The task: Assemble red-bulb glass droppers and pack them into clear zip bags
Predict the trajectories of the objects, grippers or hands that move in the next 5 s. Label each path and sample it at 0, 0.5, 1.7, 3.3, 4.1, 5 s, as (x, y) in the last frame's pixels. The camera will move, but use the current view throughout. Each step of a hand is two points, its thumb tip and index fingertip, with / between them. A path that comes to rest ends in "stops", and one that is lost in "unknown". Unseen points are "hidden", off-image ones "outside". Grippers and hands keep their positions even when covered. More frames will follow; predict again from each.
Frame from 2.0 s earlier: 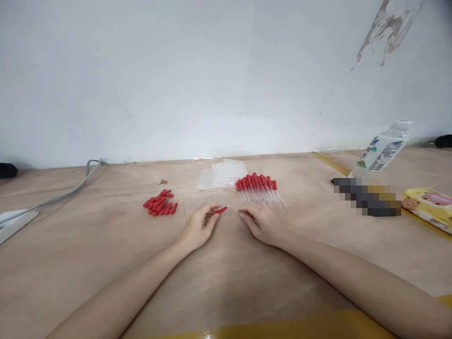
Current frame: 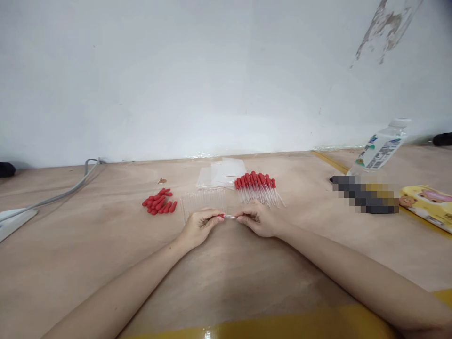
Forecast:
red rubber bulb: (220, 217) (218, 216) (248, 181) hidden hidden hidden
clear glass dropper tube: (232, 217) (233, 214) (257, 190) hidden hidden hidden
clear glass dropper tube: hidden hidden hidden (225, 201) (244, 195) (234, 216)
left hand: (222, 217)/(227, 216) (224, 220)/(227, 216) (218, 216)/(219, 201) (171, 196)/(168, 198) unknown
right hand: (239, 218)/(235, 222) (241, 216)/(238, 216) (257, 191)/(258, 197) (225, 199)/(228, 199) (246, 198)/(246, 199) (237, 223)/(232, 221)

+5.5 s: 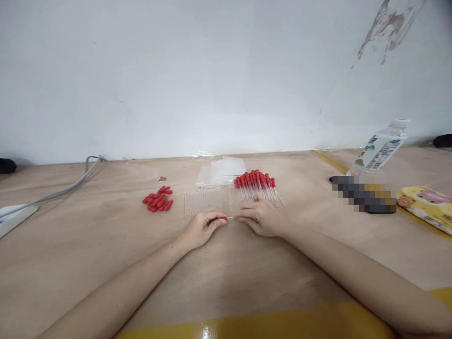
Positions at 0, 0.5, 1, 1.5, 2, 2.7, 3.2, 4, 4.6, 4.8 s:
red rubber bulb: (222, 218) (219, 223) (218, 222) (229, 191) (234, 184) stops
clear glass dropper tube: (235, 218) (234, 220) (230, 221) (239, 202) (239, 194) hidden hidden hidden hidden hidden
red rubber bulb: hidden hidden hidden hidden hidden hidden (161, 191) (183, 187) (217, 210) (216, 208)
clear glass dropper tube: hidden hidden hidden hidden hidden (229, 195) (241, 202) (235, 203) (232, 212) (231, 212)
left hand: (225, 220)/(229, 221) (228, 225)/(229, 224) (226, 224)/(228, 225) (204, 203)/(201, 194) (181, 209)/(170, 207) (167, 196)/(159, 193) (164, 194)/(160, 197) (186, 191)/(189, 187) (222, 213)/(224, 213) (220, 211)/(221, 210)
right hand: (242, 219)/(233, 218) (241, 218)/(239, 222) (233, 219)/(237, 227) (239, 203)/(242, 211) (237, 189)/(239, 193) (235, 199)/(237, 200) (244, 205)/(247, 208) (241, 208)/(237, 206) (237, 216)/(234, 215) (236, 217)/(233, 218)

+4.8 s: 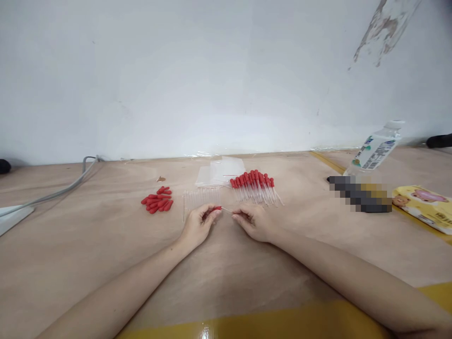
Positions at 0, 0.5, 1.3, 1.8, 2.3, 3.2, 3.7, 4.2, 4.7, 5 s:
red rubber bulb: (216, 208) (221, 218) (217, 222) (216, 217) (237, 183) hidden hidden hidden hidden hidden
clear glass dropper tube: (230, 212) (232, 216) (231, 219) (229, 216) (242, 192) hidden hidden hidden hidden hidden
red rubber bulb: hidden hidden hidden hidden hidden hidden (211, 204) (215, 212) (216, 212) (219, 222)
clear glass dropper tube: hidden hidden hidden hidden hidden (224, 200) (238, 203) (232, 215) (230, 217) (232, 221)
left hand: (219, 212)/(221, 210) (223, 219)/(226, 221) (226, 224)/(228, 224) (223, 220)/(225, 216) (175, 192)/(174, 192) (168, 189)/(160, 191) (207, 205)/(206, 203) (218, 216)/(220, 214) (218, 216)/(221, 216) (222, 224)/(225, 224)
right hand: (235, 217)/(233, 218) (239, 214)/(236, 218) (238, 219)/(235, 222) (233, 218)/(235, 224) (238, 188)/(243, 197) (225, 197)/(228, 200) (244, 208)/(237, 203) (237, 220)/(232, 219) (233, 223)/(234, 227) (237, 222)/(235, 224)

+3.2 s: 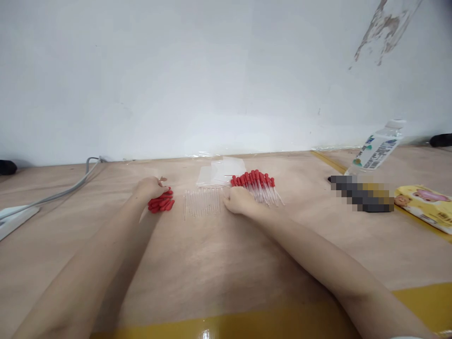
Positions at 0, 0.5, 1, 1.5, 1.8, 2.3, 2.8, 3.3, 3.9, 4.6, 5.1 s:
red rubber bulb: hidden (212, 204) (217, 212) (217, 212) (220, 222) (217, 227) (221, 211) (240, 179) hidden hidden hidden
clear glass dropper tube: (225, 200) (239, 202) (233, 215) (231, 217) (233, 220) (231, 224) (233, 217) (245, 189) hidden hidden hidden
red rubber bulb: hidden (162, 190) (162, 190) (162, 190) (162, 190) (162, 190) (162, 190) (162, 190) (187, 199) (212, 208) (215, 210)
clear glass dropper tube: hidden hidden hidden hidden hidden hidden hidden hidden (218, 200) (233, 205) (232, 211)
left hand: (170, 188)/(162, 191) (208, 204)/(207, 202) (219, 215)/(221, 213) (219, 215)/(222, 215) (223, 223)/(226, 223) (225, 228)/(227, 228) (216, 216)/(217, 205) (158, 186)/(155, 187) (169, 189)/(162, 189) (219, 212)/(219, 210) (221, 215)/(223, 216)
right hand: (226, 197)/(229, 200) (244, 207)/(238, 202) (237, 220)/(233, 218) (234, 222)/(235, 226) (238, 222)/(236, 224) (236, 222)/(233, 226) (237, 217)/(237, 222) (245, 185)/(246, 189) (217, 197)/(221, 196) (238, 207)/(236, 207) (238, 215)/(236, 216)

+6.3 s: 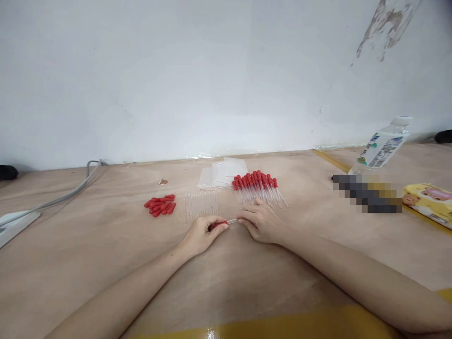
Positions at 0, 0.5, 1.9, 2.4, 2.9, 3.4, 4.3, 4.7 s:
red rubber bulb: (219, 223) (218, 225) (244, 179) hidden hidden hidden hidden hidden
clear glass dropper tube: (234, 220) (231, 223) (250, 189) hidden hidden hidden hidden hidden
red rubber bulb: hidden hidden hidden hidden (158, 198) (222, 223) (220, 216) (222, 220)
clear glass dropper tube: hidden hidden hidden (218, 200) (229, 195) (242, 207) (235, 218) (235, 221)
left hand: (227, 225)/(229, 227) (226, 228)/(228, 229) (224, 227)/(230, 223) (178, 192)/(178, 193) (168, 196)/(163, 198) (224, 223)/(223, 224) (224, 217)/(225, 217) (226, 221)/(228, 223)
right hand: (242, 219)/(240, 222) (236, 222)/(236, 226) (246, 184)/(252, 190) (219, 199)/(222, 198) (235, 200)/(236, 198) (250, 213)/(242, 209) (241, 223)/(238, 223) (241, 223)/(237, 224)

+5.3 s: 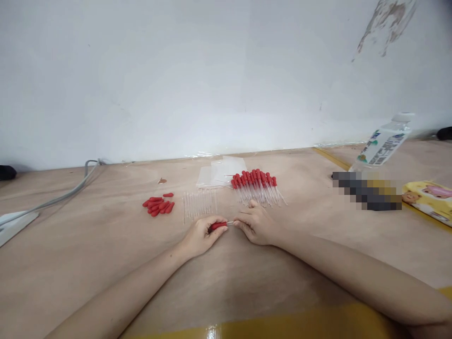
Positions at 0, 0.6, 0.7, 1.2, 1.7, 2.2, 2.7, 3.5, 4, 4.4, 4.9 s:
red rubber bulb: (219, 225) (219, 222) (219, 221) (214, 222) (219, 218) (219, 222) (241, 172) hidden hidden hidden hidden
clear glass dropper tube: (232, 222) (231, 220) (232, 219) (231, 220) (233, 217) (234, 220) (247, 183) hidden hidden hidden hidden
red rubber bulb: (168, 195) (168, 195) (168, 195) (168, 195) (168, 195) (168, 195) (168, 195) (168, 195) (169, 192) (188, 184) (216, 209)
clear glass dropper tube: hidden hidden hidden hidden hidden hidden hidden (218, 202) (233, 199) (237, 207) (233, 209)
left hand: (226, 227)/(229, 226) (224, 224)/(222, 223) (225, 224)/(220, 224) (228, 221)/(227, 224) (224, 223)/(225, 218) (224, 226)/(228, 222) (224, 228)/(225, 227) (219, 223)/(221, 224) (171, 196)/(173, 195) (190, 188)/(191, 182) (219, 212)/(214, 213)
right hand: (237, 221)/(237, 226) (234, 219)/(234, 223) (234, 219)/(235, 223) (234, 221)/(235, 223) (239, 220)/(238, 218) (239, 223)/(241, 228) (246, 182)/(250, 191) (218, 199)/(223, 199) (238, 201)/(240, 202) (244, 210)/(241, 209) (239, 212)/(235, 210)

